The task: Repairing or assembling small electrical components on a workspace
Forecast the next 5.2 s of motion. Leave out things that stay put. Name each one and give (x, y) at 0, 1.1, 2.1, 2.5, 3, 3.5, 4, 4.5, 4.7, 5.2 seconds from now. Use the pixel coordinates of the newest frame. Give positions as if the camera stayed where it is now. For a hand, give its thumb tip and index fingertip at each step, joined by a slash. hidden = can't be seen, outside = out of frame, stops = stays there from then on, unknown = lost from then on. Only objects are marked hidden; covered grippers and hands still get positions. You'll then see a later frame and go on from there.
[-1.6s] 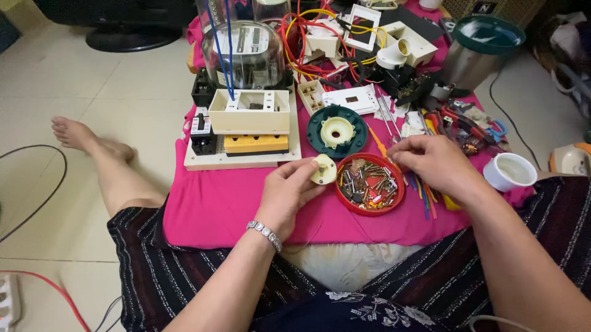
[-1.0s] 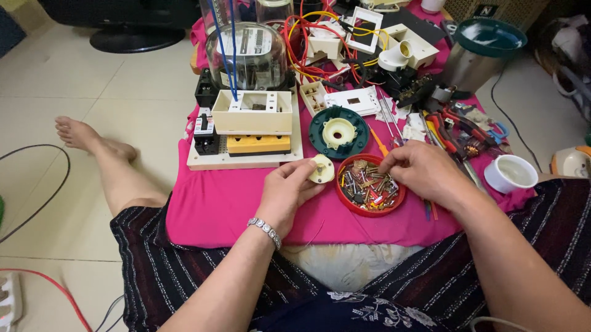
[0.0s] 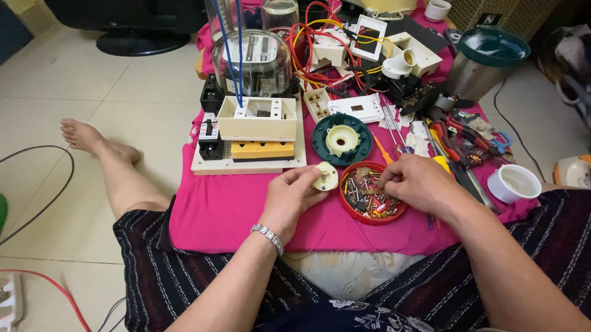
round cream plastic socket insert: (326, 177) (325, 176) (326, 177) (327, 177) (327, 177) (332, 177) (333, 182) (323, 173) (321, 170) (318, 165)
small metal screw: hidden (381, 148) (335, 172) (336, 172) (336, 172) (338, 167) (334, 169) hidden hidden hidden
left hand: (318, 171)/(315, 169) (319, 170)/(316, 169) (321, 170)/(316, 170) (320, 171)/(316, 169) (322, 172)/(318, 170) (325, 175)/(323, 171) (328, 181)/(326, 172) (317, 172)/(316, 166) (316, 171)/(312, 161) (314, 167)/(308, 156)
right hand: (389, 189)/(384, 189) (391, 146)/(383, 136) (338, 179)/(339, 170) (338, 178)/(341, 171) (336, 175)/(339, 167) (342, 169)/(339, 161) (337, 171)/(336, 159) (383, 154)/(381, 145) (398, 152)/(401, 153) (392, 149)/(408, 140)

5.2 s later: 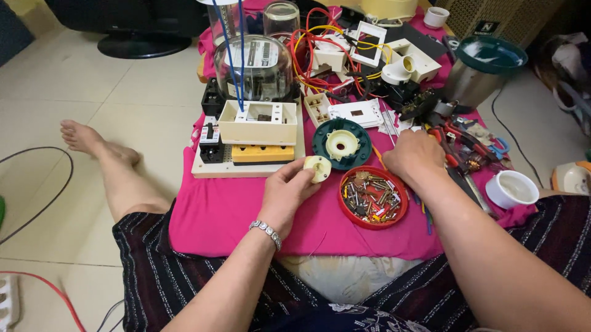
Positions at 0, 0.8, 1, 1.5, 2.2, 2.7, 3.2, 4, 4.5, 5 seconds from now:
long red-handled screwdriver: (392, 140) (414, 216) (405, 219) (396, 214) (397, 217) (398, 224) (404, 227) (408, 228) (409, 224) (414, 225)
right hand: (391, 154)/(407, 145) (402, 241)/(394, 212) (399, 245)/(388, 215) (398, 244)/(387, 216) (397, 243)/(385, 216) (399, 233)/(381, 230) (391, 241)/(387, 233) (400, 224)/(382, 241) (401, 223)/(386, 237) (402, 225)/(385, 226)

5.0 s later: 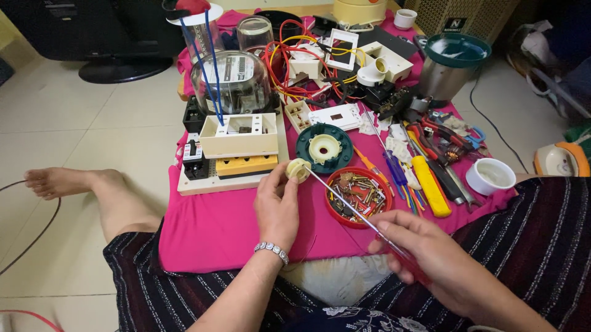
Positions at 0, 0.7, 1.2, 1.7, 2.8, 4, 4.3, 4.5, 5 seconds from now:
long red-handled screwdriver: (368, 224) (372, 227) (371, 223) (368, 221) (365, 172) (354, 185) (373, 217) (369, 217) (367, 219)
left hand: (294, 181)/(289, 164) (296, 182)/(292, 166) (296, 182)/(292, 165) (296, 182)/(292, 165) (297, 174)/(289, 173) (314, 187)/(299, 170) stops
right hand: (384, 223)/(369, 225) (388, 220)/(368, 234) (382, 224)/(370, 238) (376, 236)/(370, 225) (350, 194)/(357, 191) (368, 216)/(364, 193) (394, 247)/(382, 221) (387, 247)/(375, 217) (385, 248)/(374, 221)

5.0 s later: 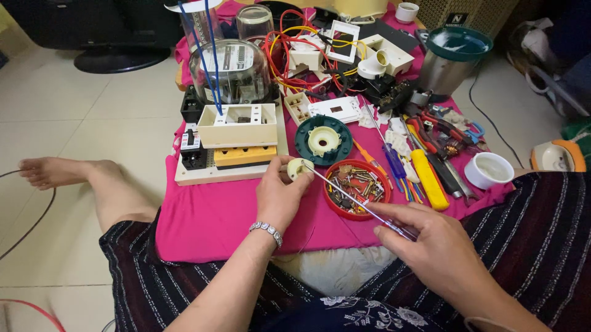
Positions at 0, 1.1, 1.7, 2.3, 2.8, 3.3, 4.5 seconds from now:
long red-handled screwdriver: (364, 207) (367, 200) (373, 217) (369, 217) (366, 216) (366, 216) (366, 223)
right hand: (381, 236)/(370, 210) (389, 231)/(375, 205) (390, 213)/(371, 223) (374, 231)/(371, 228) (377, 232)/(373, 228) (377, 227)/(367, 225) (376, 220)/(358, 233)

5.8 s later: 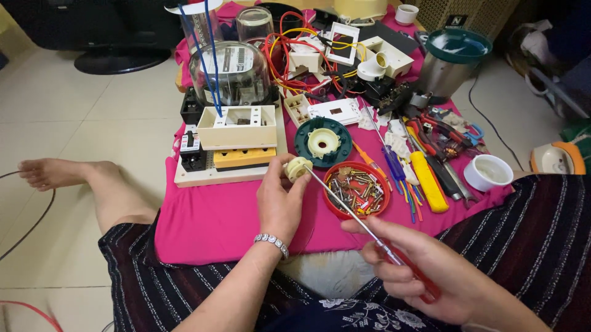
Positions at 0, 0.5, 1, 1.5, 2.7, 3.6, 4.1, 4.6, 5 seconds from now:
round cream plastic socket insert: (298, 169) (296, 168) (296, 166) (288, 164) (291, 159) (291, 165) (298, 169) stops
long red-handled screwdriver: (371, 234) (365, 229) (365, 225) (364, 222) (372, 209) (362, 216) stops
left hand: (306, 178)/(296, 162) (305, 177)/(295, 160) (305, 175)/(292, 157) (298, 172)/(286, 152) (298, 161)/(282, 150) (294, 166)/(286, 153) (306, 175)/(301, 156) (300, 171)/(295, 155) (302, 171)/(298, 156)
right hand: (377, 222)/(346, 229) (365, 228)/(340, 219) (366, 220)/(338, 212) (365, 220)/(339, 210) (371, 212)/(347, 196) (366, 236)/(353, 204) (374, 238)/(356, 212) (378, 245)/(361, 215) (378, 242)/(362, 216)

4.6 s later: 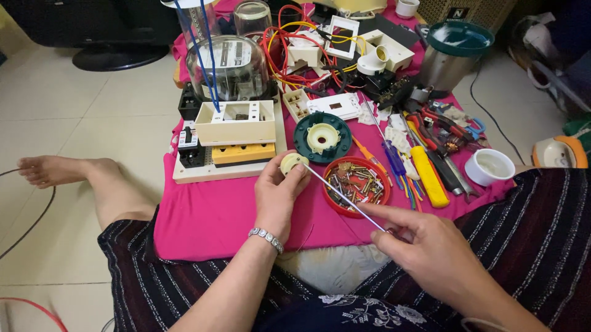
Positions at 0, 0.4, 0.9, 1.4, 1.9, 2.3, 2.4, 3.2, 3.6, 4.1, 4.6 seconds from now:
long red-handled screwdriver: (363, 213) (364, 213) (364, 213) (362, 216) (361, 215) (361, 212) (362, 211) (363, 215) (364, 218) (364, 222) (365, 225)
right hand: (378, 241)/(361, 212) (377, 238)/(362, 212) (376, 237)/(360, 211) (378, 225)/(359, 211) (378, 221)/(370, 233) (375, 229)/(373, 229) (382, 216)/(373, 230) (369, 229)/(363, 223) (371, 225)/(360, 222) (380, 214)/(351, 223) (376, 219)/(355, 227)

